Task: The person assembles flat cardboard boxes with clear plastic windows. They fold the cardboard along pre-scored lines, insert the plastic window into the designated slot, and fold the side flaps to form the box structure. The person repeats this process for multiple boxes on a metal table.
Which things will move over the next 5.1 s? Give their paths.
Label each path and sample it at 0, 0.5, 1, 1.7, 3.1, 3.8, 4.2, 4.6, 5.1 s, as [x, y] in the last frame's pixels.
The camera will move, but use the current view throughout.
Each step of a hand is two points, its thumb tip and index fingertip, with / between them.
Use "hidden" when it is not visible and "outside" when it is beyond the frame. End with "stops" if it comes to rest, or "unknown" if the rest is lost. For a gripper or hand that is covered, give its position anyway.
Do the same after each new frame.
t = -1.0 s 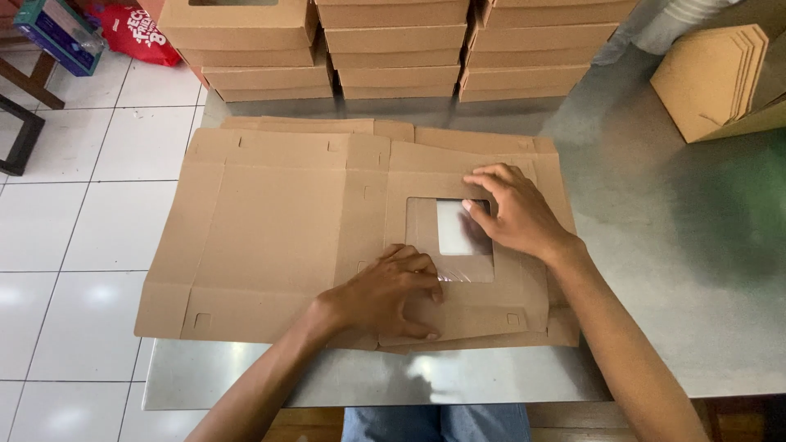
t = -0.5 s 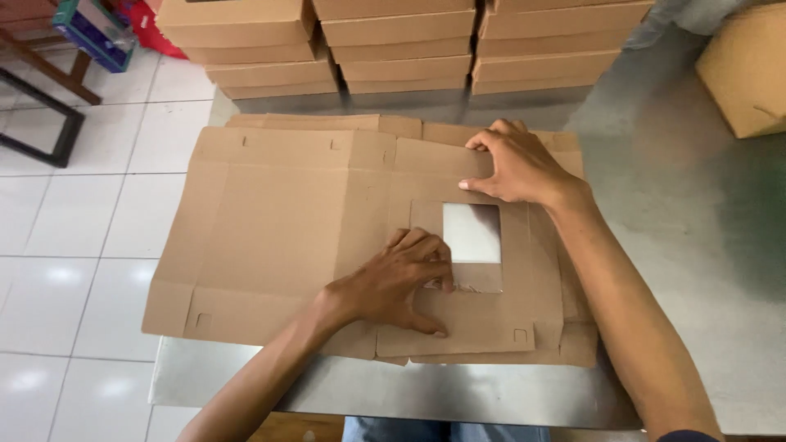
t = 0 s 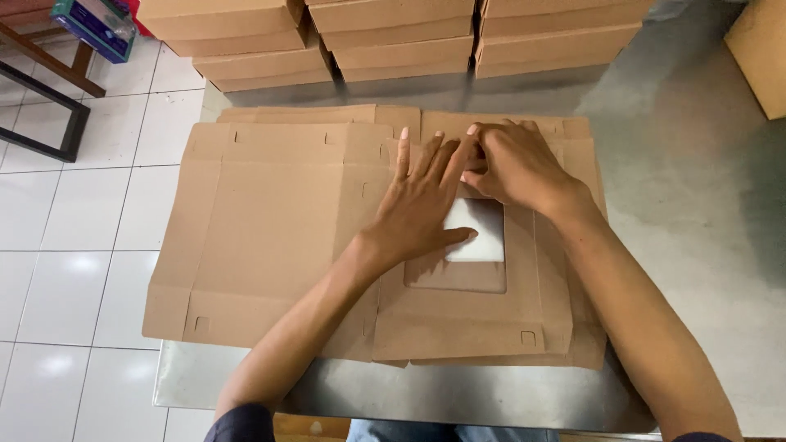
flat cardboard box blank with clear window: [361, 236] [345, 268] [340, 258] [342, 257] [341, 256] [338, 254] [341, 252] [340, 254] [339, 261]
left hand: [472, 240]/[471, 133] [466, 236]/[465, 195] [436, 191]/[446, 177] [490, 266]/[470, 206] [487, 282]/[467, 219] [491, 290]/[467, 219] [492, 269]/[466, 221] [468, 251]/[464, 218] [454, 245]/[464, 219]
right hand: [460, 180]/[472, 156] [529, 214]/[521, 190] [492, 197]/[503, 193] [507, 185]/[525, 191] [496, 191]/[511, 175] [393, 193]/[414, 177] [381, 192]/[408, 179] [419, 188]/[454, 187] [477, 192]/[505, 194]

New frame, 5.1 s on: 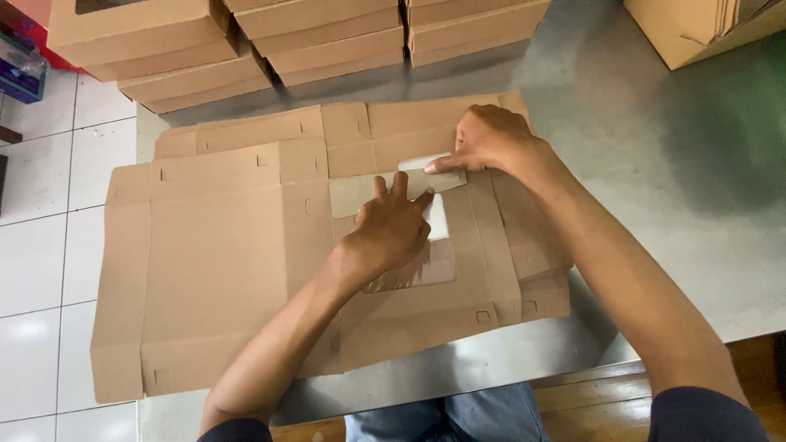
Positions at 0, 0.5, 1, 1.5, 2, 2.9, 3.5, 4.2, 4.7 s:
flat cardboard box blank with clear window: [312, 260] [310, 261] [310, 258] [311, 255] [312, 255] [286, 263] [102, 126] [335, 251] [337, 256]
left hand: [421, 224]/[426, 198] [418, 222]/[425, 197] [422, 226]/[425, 199] [426, 227]/[426, 202] [424, 209]/[421, 190] [399, 129]/[397, 130] [439, 174]/[459, 230] [423, 329]/[426, 329] [458, 306]/[448, 293]
right hand: [433, 170]/[459, 168] [472, 171]/[501, 170] [442, 166]/[467, 154] [363, 177]/[384, 158] [399, 148]/[417, 154] [440, 337]/[423, 328] [408, 193]/[404, 196] [455, 138]/[442, 140] [432, 167]/[420, 161]

